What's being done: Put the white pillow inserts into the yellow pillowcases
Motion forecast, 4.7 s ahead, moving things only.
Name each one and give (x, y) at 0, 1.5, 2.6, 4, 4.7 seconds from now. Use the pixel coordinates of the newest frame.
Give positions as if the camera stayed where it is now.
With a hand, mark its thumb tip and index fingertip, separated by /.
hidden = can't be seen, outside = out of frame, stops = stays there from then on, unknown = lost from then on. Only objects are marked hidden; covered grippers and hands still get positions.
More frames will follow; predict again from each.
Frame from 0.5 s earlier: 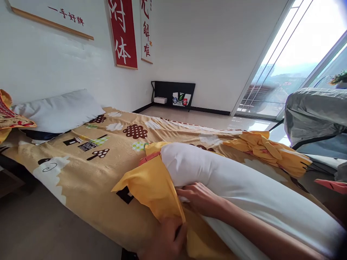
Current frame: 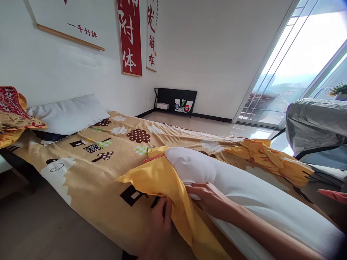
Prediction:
yellow pillowcase: (162, 186) (157, 191) (150, 194) (151, 198) (150, 199)
white pillow insert: (249, 201) (231, 192) (231, 192) (226, 188) (233, 195)
left hand: (171, 201)/(173, 209) (149, 170)/(151, 173) (118, 183)/(115, 178) (155, 219)/(150, 229) (174, 235)/(175, 244)
right hand: (191, 196)/(181, 196) (167, 199)/(164, 190) (186, 193)/(179, 183) (177, 194)/(167, 187) (175, 189)/(167, 185)

